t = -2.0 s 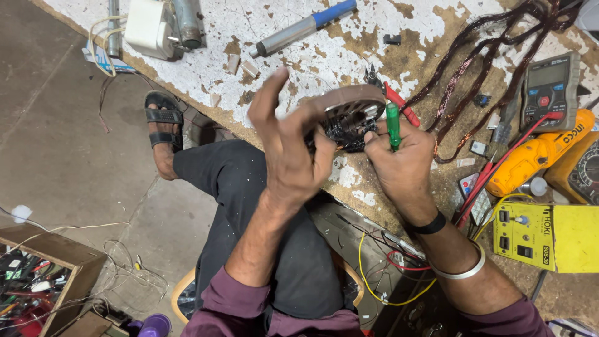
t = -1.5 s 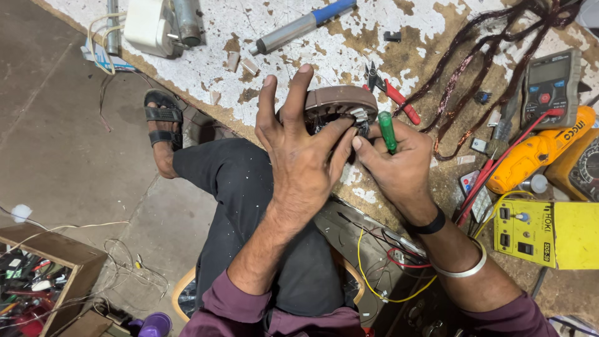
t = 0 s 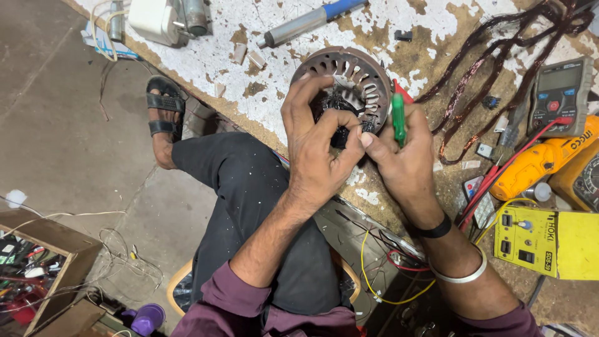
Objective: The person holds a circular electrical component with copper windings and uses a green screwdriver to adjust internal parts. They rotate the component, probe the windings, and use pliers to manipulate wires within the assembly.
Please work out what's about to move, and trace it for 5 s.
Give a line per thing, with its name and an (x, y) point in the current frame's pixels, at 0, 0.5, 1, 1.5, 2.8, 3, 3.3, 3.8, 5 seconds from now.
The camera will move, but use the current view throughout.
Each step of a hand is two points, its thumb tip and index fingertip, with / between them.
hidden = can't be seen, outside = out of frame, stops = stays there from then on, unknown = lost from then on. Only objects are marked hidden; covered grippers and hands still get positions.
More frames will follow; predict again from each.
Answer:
round slotted motor stator with copper windings: (341, 95) (345, 99) (345, 99) (347, 103) (349, 112) (349, 114) (350, 111) (357, 109) (351, 108)
green-handled screwdriver: (399, 118) (404, 119) (401, 121) (402, 127) (406, 142) (409, 142) (412, 140) (410, 132) (407, 135)
left hand: (360, 131)/(351, 127) (364, 142)/(360, 126) (361, 139)/(358, 127) (355, 137)/(353, 124) (358, 145)/(353, 137) stops
right hand: (366, 136)/(385, 126) (367, 139)/(380, 116) (367, 139)/(377, 105) (365, 143)/(378, 112) (360, 153)/(381, 127) (359, 151)/(392, 144) (363, 149)/(397, 147) (368, 150)/(379, 132) (366, 153)/(381, 124)

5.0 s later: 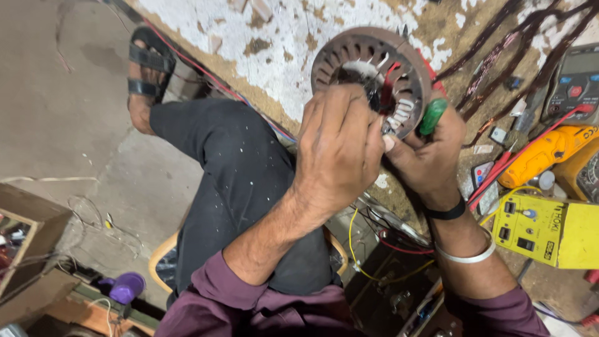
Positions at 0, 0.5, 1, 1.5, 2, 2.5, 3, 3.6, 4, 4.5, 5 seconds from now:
round slotted motor stator with copper windings: (372, 82) (371, 83) (351, 105) (361, 125) (350, 142) (371, 117) (383, 112) (393, 107) (393, 114) stops
green-handled screwdriver: (431, 117) (433, 121) (396, 141) (376, 165) (376, 177) (433, 111) (419, 60) (435, 62) (419, 61) (433, 66) (430, 63)
left hand: (379, 125)/(370, 115) (379, 118)/(368, 107) (365, 143)/(368, 123) (375, 159)/(342, 38) (376, 157)/(336, 108) (374, 135)/(347, 104) (403, 162)/(364, 105) (405, 165)/(343, 61) (405, 165)/(354, 73) (410, 168)/(361, 74) (411, 169)/(354, 72)
right hand: (383, 135)/(400, 102) (377, 134)/(399, 99) (378, 153)/(397, 132) (374, 171)/(403, 162) (369, 176)/(409, 170) (411, 124)/(425, 96) (424, 93)/(396, 63) (414, 124)/(399, 62) (411, 117)/(401, 61) (418, 122)/(396, 67) (483, 70)/(402, 76)

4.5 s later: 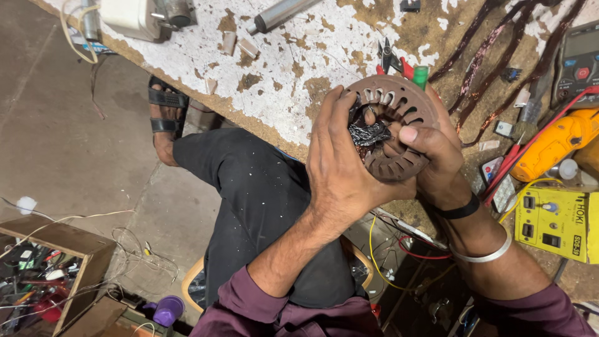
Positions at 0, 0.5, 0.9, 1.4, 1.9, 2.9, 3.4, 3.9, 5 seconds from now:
round slotted motor stator with copper windings: (389, 127) (387, 125) (378, 121) (378, 127) (386, 136) (388, 129) (394, 132) (397, 133) (387, 138)
left hand: (414, 177)/(349, 94) (414, 177)/(343, 93) (415, 170)/(334, 95) (409, 176)/(343, 100) (410, 185)/(348, 105) (407, 188)/(347, 87) (420, 177)/(356, 97) (413, 183)/(359, 96) (356, 118)/(347, 94)
right hand: (412, 132)/(387, 81) (473, 74)/(394, 88) (461, 104)/(413, 83) (397, 156)/(381, 87) (393, 163)/(374, 91) (393, 156)/(386, 85) (401, 138)/(390, 81) (413, 123)/(387, 94) (414, 138)/(388, 90)

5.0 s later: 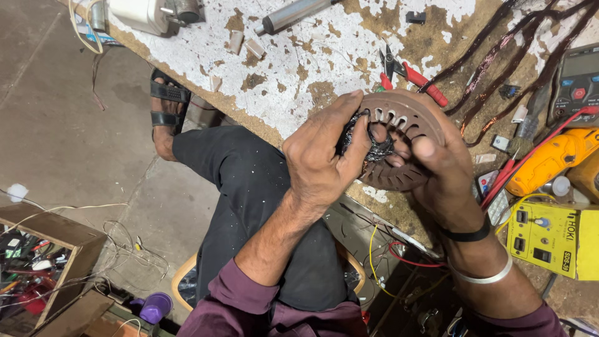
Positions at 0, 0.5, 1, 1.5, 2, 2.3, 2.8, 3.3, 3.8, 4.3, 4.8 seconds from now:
round slotted motor stator with copper windings: (393, 140) (394, 140) (395, 139) (392, 140) (369, 125) (377, 125) (392, 121) (397, 119) (396, 119) (398, 116) (391, 123)
left hand: (363, 120)/(356, 95) (364, 124)/(356, 97) (363, 126)/(355, 121) (374, 141)/(380, 116) (494, 182)/(525, 152) (574, 225)/outside (374, 60)/(378, 44) (370, 65)/(388, 93) (348, 55)/(379, 89) (345, 46)/(382, 87) (379, 109)/(374, 59)
right hand: (421, 141)/(396, 94) (424, 131)/(396, 104) (434, 131)/(391, 113) (407, 132)/(391, 104) (397, 119)/(384, 98) (407, 119)/(399, 111) (412, 124)/(393, 89) (416, 147)/(387, 99) (421, 151)/(386, 84) (412, 132)/(379, 89) (404, 156)/(391, 92)

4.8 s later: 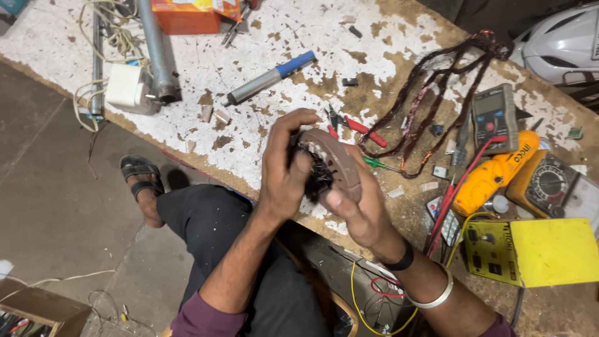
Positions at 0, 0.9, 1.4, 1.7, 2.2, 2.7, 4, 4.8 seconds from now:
round slotted motor stator with copper windings: (327, 168) (335, 152) (332, 162) (330, 161) (332, 160) (332, 161) (303, 174) (306, 181)
left hand: (308, 160)/(308, 121) (321, 156)/(301, 130) (307, 154)/(300, 150) (297, 144)/(291, 133) (301, 148)/(296, 145) (301, 148)/(295, 145) (283, 172)/(309, 128) (291, 186)/(311, 135)
right hand: (335, 195)/(327, 144) (349, 163)/(335, 143) (338, 174)/(336, 141) (333, 173)/(332, 146) (331, 176)/(327, 148) (332, 182)/(330, 151) (316, 171)/(320, 162) (323, 160)/(328, 154)

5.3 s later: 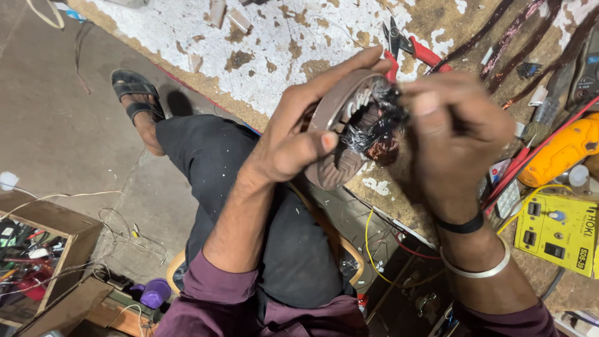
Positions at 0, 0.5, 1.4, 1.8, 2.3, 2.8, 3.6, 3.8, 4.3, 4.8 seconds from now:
round slotted motor stator with copper windings: (351, 129) (353, 120) (372, 118) (375, 111) (365, 113) (363, 122) (360, 121) (360, 126) (352, 148) (353, 151)
left hand: (334, 141)/(369, 61) (332, 105)/(332, 62) (370, 139)/(360, 123) (376, 127)/(368, 111) (385, 123)/(370, 110) (377, 124)/(371, 113) (367, 117)/(355, 107) (357, 110)/(369, 87) (369, 128)/(372, 107) (367, 130)/(370, 117)
right hand: (402, 95)/(404, 86) (387, 103)/(406, 103) (401, 116)/(416, 118) (408, 115)/(420, 118) (389, 124)/(406, 123) (381, 115)/(398, 107) (411, 101)/(409, 112) (408, 109)/(407, 87) (392, 116)/(392, 96) (402, 115)/(389, 109)

